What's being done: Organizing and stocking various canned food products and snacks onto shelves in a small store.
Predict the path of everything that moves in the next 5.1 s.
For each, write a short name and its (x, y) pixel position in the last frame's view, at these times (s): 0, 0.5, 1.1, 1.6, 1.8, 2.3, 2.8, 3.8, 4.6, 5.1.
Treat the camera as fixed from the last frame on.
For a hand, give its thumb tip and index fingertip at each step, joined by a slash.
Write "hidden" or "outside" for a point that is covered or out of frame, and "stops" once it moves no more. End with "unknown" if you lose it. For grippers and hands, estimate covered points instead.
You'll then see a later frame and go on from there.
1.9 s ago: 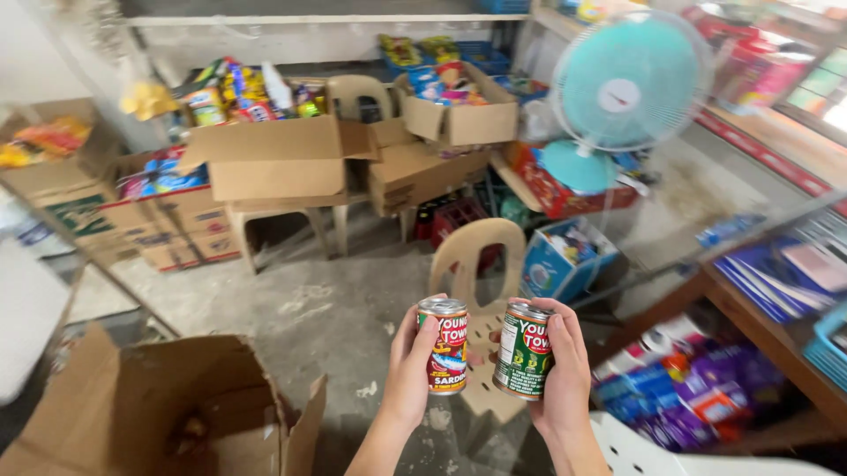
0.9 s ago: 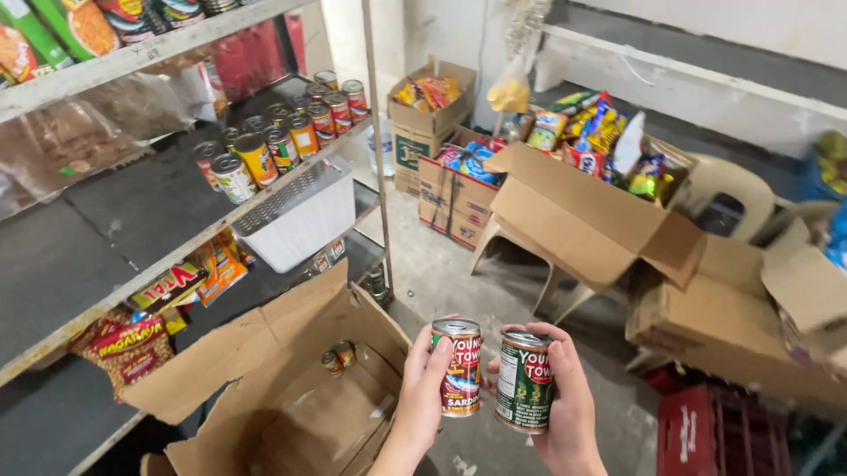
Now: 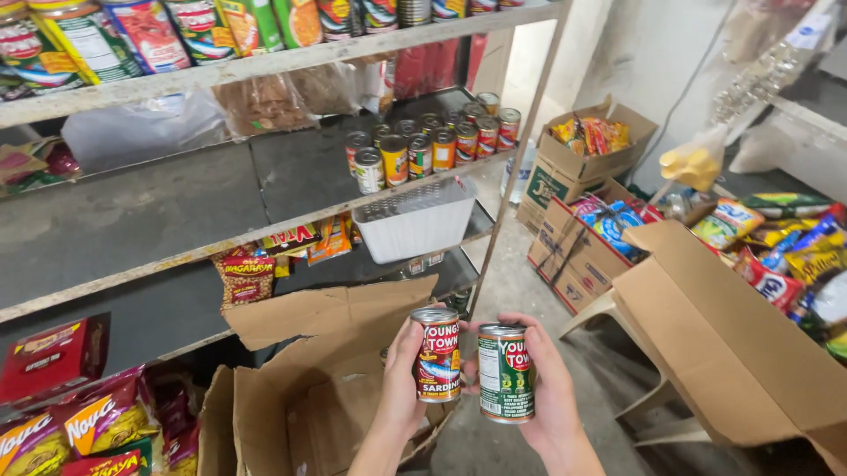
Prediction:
red Young's Town sardine can: (437, 354) (361, 297) (305, 251) (308, 216) (305, 219) (309, 213) (317, 196) (331, 183) stops
green Young's Town sardine can: (507, 373) (416, 300) (355, 245) (343, 203) (334, 196) (324, 171) (320, 164) (319, 156) stops
left hand: (413, 322)/(442, 308) (339, 273)/(364, 259) (284, 236)/(303, 226) (314, 207)/(299, 196) (313, 209)/(296, 200) (318, 203)/(297, 194) (336, 200)/(303, 177) (352, 193)/(313, 161) (321, 261)/(309, 245) (223, 364)/(230, 340)
right hand: (534, 329)/(502, 318) (436, 262)/(414, 258) (363, 211)/(349, 210) (338, 197)/(334, 173) (332, 206)/(328, 171) (327, 183)/(317, 157) (341, 178)/(329, 164) (356, 225)/(352, 214) (346, 270)/(344, 258) (291, 327)/(275, 331)

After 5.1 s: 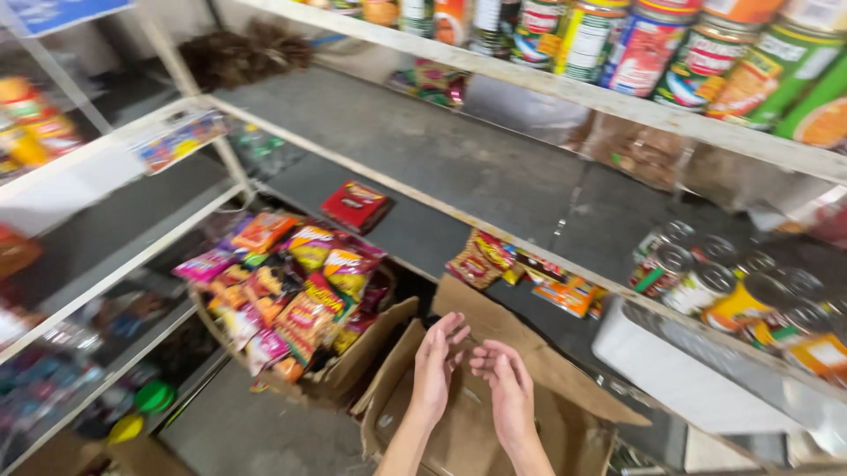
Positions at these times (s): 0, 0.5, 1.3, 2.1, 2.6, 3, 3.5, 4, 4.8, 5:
left hand: (437, 333)/(453, 317) (345, 455)/(354, 412) outside outside outside outside outside outside outside outside
right hand: (501, 357)/(486, 345) (435, 403)/(408, 406) (291, 475)/outside (92, 469)/outside (52, 331)/(29, 343) (29, 243)/(13, 251) outside outside outside outside

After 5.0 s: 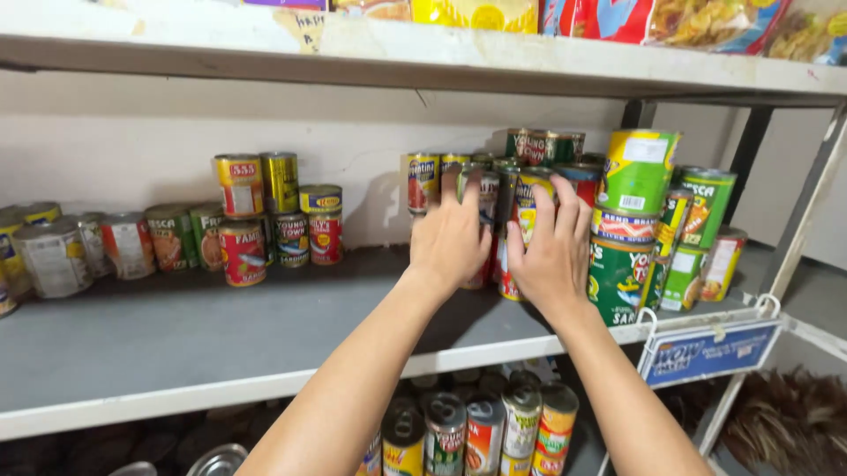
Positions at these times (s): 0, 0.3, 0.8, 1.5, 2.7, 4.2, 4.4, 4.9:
white Uni-Pak mackerel can: (484, 197) (484, 197) (471, 192) (475, 189) (462, 260) hidden hidden hidden
yellow Argentina corned beef can: (532, 202) (532, 202) (522, 198) (523, 199) (566, 277) hidden hidden hidden
left hand: (484, 231)/(471, 171) (486, 223)/(467, 162) (482, 212)/(457, 162) (485, 201)/(461, 161) (447, 232)/(478, 239) unknown
right hand: (512, 225)/(537, 187) (504, 215)/(544, 168) (501, 209)/(537, 165) (501, 214)/(535, 175) (557, 282)/(608, 241) unknown

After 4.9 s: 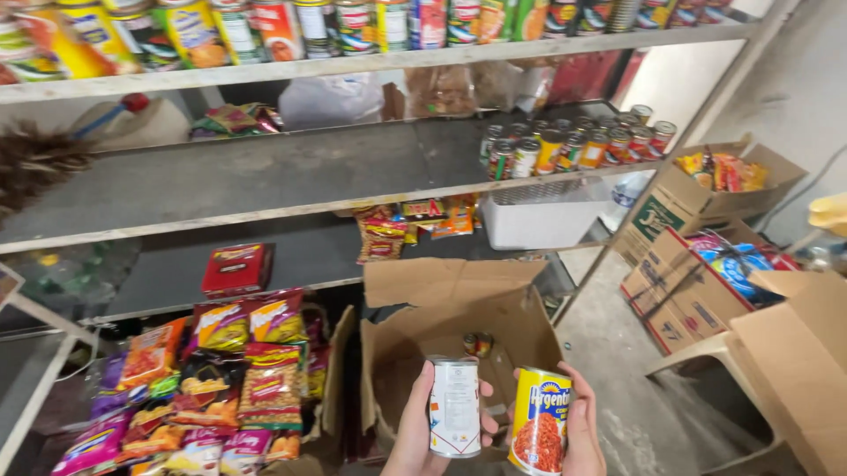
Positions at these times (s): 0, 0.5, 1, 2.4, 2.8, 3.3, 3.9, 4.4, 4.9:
white Uni-Pak mackerel can: (454, 407) (517, 374) (501, 311) (458, 217) (458, 213) (461, 214) (470, 190) (479, 177) (475, 178)
yellow Argentina corned beef can: (540, 422) (597, 408) (564, 319) (476, 148) (470, 150) (471, 151) (473, 136) stops
left hand: (424, 365)/(475, 376) (491, 339)/(535, 344) (482, 279)/(512, 277) (452, 199)/(454, 197) (449, 195)/(453, 192) (453, 197)/(456, 193) (476, 182)/(462, 170) (491, 179)/(469, 161) (478, 192)/(462, 162)
right hand: (584, 402)/(563, 366) (630, 398)/(607, 372) (591, 313)/(570, 295) (464, 174)/(472, 144) (462, 173)/(469, 155) (470, 179)/(473, 152) (485, 221)/(490, 200) (483, 222)/(492, 192) (483, 221)/(489, 186)

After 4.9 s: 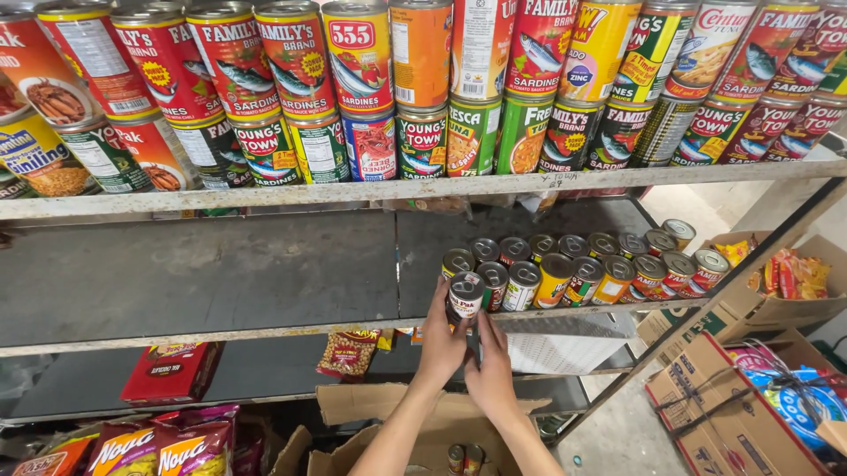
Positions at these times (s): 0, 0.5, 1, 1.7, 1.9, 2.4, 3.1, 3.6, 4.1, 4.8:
left hand: (466, 319)/(448, 278) (463, 311)/(449, 273) (460, 305)/(446, 267) (458, 322)/(441, 283) (453, 367)/(437, 334) (434, 420)/(425, 391) outside outside outside outside
right hand: (472, 353)/(482, 310) (477, 349)/(478, 305) (471, 350)/(474, 300) (467, 367)/(472, 322) (467, 382)/(469, 353) (465, 412)/(447, 396) (427, 448)/(399, 449) outside outside outside

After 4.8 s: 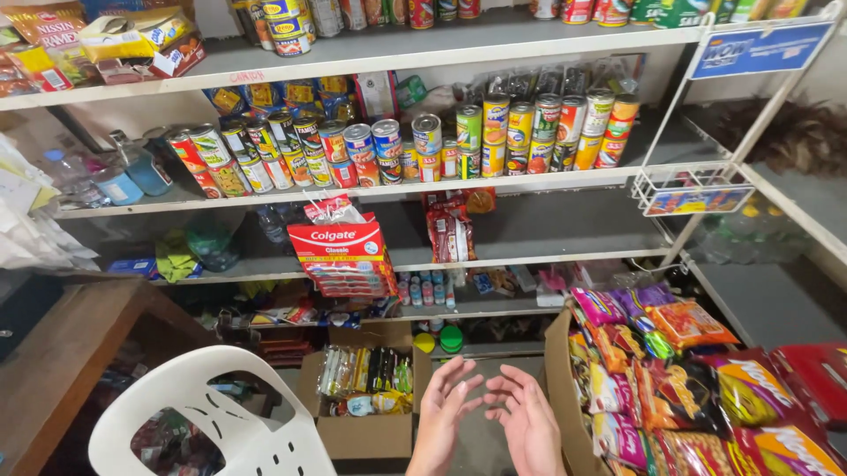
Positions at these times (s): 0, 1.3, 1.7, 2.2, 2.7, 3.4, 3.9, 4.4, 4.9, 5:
left hand: (462, 386)/(461, 360) (492, 175)/(489, 160) (475, 125)/(476, 107) (482, 92)/(487, 74) (497, 45)/(505, 25) outside outside outside outside (529, 0)/outside
right hand: (533, 384)/(504, 370) (546, 164)/(524, 161) (527, 137)/(507, 136) (537, 136)/(521, 134) (534, 66)/(534, 61) outside outside outside outside outside

